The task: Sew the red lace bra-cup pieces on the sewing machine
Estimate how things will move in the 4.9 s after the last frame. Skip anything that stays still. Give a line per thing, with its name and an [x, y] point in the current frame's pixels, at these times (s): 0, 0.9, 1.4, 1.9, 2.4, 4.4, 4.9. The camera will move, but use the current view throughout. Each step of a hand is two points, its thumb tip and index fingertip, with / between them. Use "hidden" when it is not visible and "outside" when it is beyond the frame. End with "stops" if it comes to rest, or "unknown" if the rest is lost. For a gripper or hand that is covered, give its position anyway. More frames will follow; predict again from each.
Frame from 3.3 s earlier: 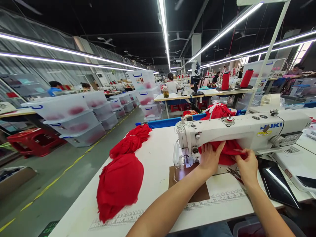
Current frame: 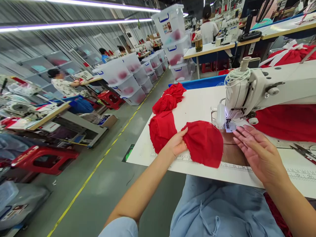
red lace bra-cup piece: [204, 143] [192, 144] [191, 143] [193, 141] [198, 145] [267, 126] [267, 126]
left hand: [188, 128]/[194, 126] [181, 127]/[183, 126] [178, 130]/[182, 126] [176, 123]/[179, 122] [184, 127]/[189, 128] [248, 159]/[248, 161] [157, 115]/[154, 119]
right hand: [242, 136]/[244, 127] [218, 159]/[216, 145] [212, 145]/[207, 144] [212, 141]/[207, 142] [215, 140]/[212, 135] unknown

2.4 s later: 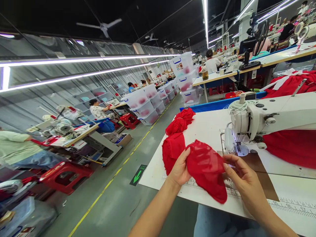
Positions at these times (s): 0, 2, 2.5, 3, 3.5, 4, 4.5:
red lace bra-cup piece: [206, 169] [258, 153] stops
red lace bra-cup piece: hidden [175, 154] [175, 153] [188, 151] [206, 162] [212, 163] [218, 165]
left hand: [193, 150]/[198, 150] [265, 188]/[267, 192] [169, 137]/[166, 142] [171, 140]/[175, 139] [184, 147]/[190, 142] [187, 148]/[195, 144] [198, 156]/[200, 148]

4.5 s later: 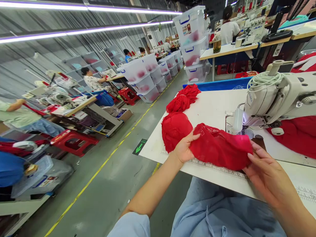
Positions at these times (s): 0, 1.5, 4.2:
red lace bra-cup piece: [220, 147] outside outside
red lace bra-cup piece: [176, 130] [176, 130] [215, 162]
left hand: [201, 136]/[204, 129] outside [208, 125]/[211, 130]
right hand: [248, 150]/[246, 138] outside [229, 156]/[219, 146]

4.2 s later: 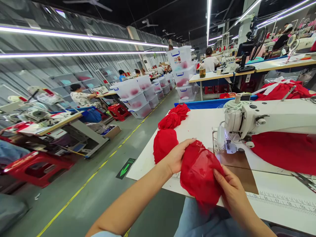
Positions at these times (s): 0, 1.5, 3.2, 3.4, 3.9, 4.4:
red lace bra-cup piece: [201, 174] [205, 165] [208, 146] stops
left hand: [195, 140]/[198, 145] [201, 148]/[197, 155] [221, 150]/[222, 142] [217, 146]/[222, 143] [220, 151]/[225, 146] [219, 150]/[228, 145]
right hand: [214, 168]/[206, 160] [243, 161]/[238, 162] [242, 162]/[235, 159] [241, 161]/[232, 159] [236, 166]/[229, 165] [236, 164]/[229, 165]

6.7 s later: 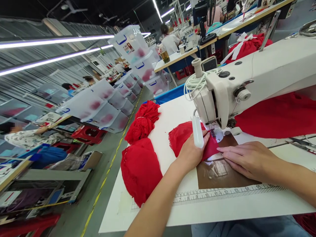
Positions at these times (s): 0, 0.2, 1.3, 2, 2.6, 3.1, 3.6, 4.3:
red lace bra-cup piece: [191, 140] [191, 140] [188, 138] [188, 137] [187, 136] [187, 135] stops
left hand: [204, 142]/[212, 134] [203, 139]/[211, 132] [213, 155]/[215, 145] [215, 155]/[215, 143] [215, 154]/[213, 139] [215, 152]/[212, 138] [215, 152]/[212, 137] [201, 153]/[199, 140]

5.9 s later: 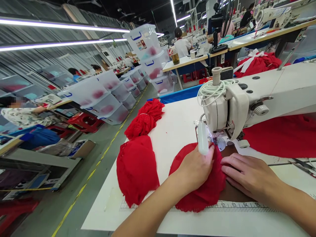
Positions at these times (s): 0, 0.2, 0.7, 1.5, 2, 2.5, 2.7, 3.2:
red lace bra-cup piece: [198, 177] [198, 176] [196, 175] [196, 175] [196, 172] [196, 166] [196, 165] [196, 163]
left hand: [206, 157]/[212, 151] [205, 159]/[213, 148] [203, 161]/[212, 148] [211, 161]/[213, 148] [208, 158]/[213, 145] [211, 159]/[214, 147] [220, 175]/[215, 155] [214, 168]/[213, 153]

